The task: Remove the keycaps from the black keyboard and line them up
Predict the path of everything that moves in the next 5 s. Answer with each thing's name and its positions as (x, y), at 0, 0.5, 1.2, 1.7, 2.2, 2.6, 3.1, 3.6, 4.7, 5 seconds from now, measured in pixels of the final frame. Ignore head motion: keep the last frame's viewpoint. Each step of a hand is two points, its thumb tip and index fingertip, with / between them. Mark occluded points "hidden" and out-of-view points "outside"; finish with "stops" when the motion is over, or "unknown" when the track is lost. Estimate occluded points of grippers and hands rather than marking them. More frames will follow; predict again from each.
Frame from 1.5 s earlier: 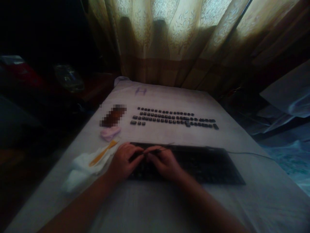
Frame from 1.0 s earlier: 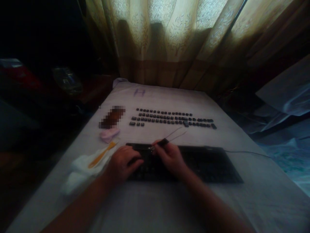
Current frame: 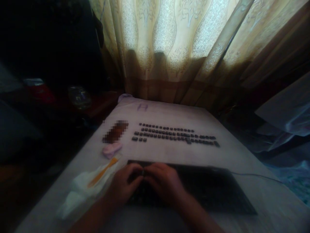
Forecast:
wire keycap puller with black handle: hidden hidden hidden hidden hidden hidden (165, 160) (158, 166) (164, 167) (167, 164)
small black keycap: (143, 172) (152, 143) (148, 141) stops
left hand: (140, 176)/(142, 171) (136, 169)/(138, 164) (135, 168)/(138, 166) (135, 168)/(137, 165) (134, 166)/(137, 163) (134, 165)/(137, 162) (135, 165)/(137, 158) (136, 166)/(138, 159) (136, 166)/(139, 160) (142, 174)/(143, 165)
right hand: (146, 177)/(142, 172) (153, 147)/(152, 145) (151, 142)/(150, 139) (153, 142)/(151, 138) (156, 175)/(150, 174) (157, 174)/(154, 175) (158, 171)/(155, 168) (154, 177)/(151, 176) (157, 175)/(156, 177) (159, 172)/(157, 174)

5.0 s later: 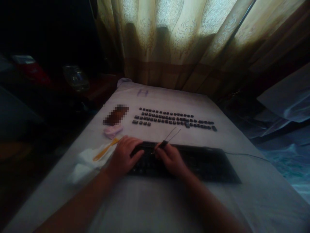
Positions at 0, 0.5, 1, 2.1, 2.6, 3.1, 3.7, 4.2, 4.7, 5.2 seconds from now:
wire keycap puller with black handle: (166, 142) hidden hidden hidden hidden hidden hidden hidden hidden (159, 158)
small black keycap: hidden hidden hidden (148, 152) (160, 127) (153, 125) stops
left hand: (143, 151)/(144, 143) (146, 156)/(148, 153) (142, 151)/(145, 146) (145, 156)/(149, 150) (132, 141)/(136, 138) stops
right hand: (158, 149)/(156, 151) (153, 155)/(148, 154) (161, 151)/(155, 148) (150, 155)/(147, 152) (162, 131)/(160, 128) (155, 126)/(154, 124) (155, 127)/(154, 124) (155, 126)/(154, 124) (165, 141)/(158, 137) (162, 151)/(160, 153)

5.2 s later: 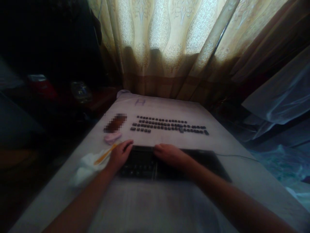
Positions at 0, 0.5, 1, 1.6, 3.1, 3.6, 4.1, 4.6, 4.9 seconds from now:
wire keycap puller with black handle: (155, 162) (163, 143) (157, 150) (159, 152) (158, 124) (159, 124) (162, 123) hidden hidden
right hand: (158, 154)/(156, 156) (157, 151)/(154, 147) (154, 158)/(151, 158) (154, 158)/(154, 161) (154, 128)/(154, 131) (156, 128)/(155, 130) (159, 127)/(158, 128) (158, 137)/(154, 132) (157, 134)/(154, 132)

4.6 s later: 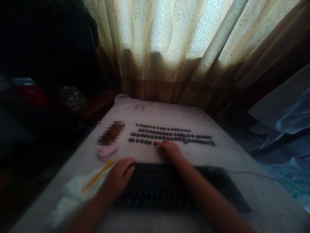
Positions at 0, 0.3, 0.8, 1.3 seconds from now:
right hand: (160, 149)/(155, 143) (159, 146)/(155, 143) (156, 145)/(154, 143) (155, 144)/(153, 143)

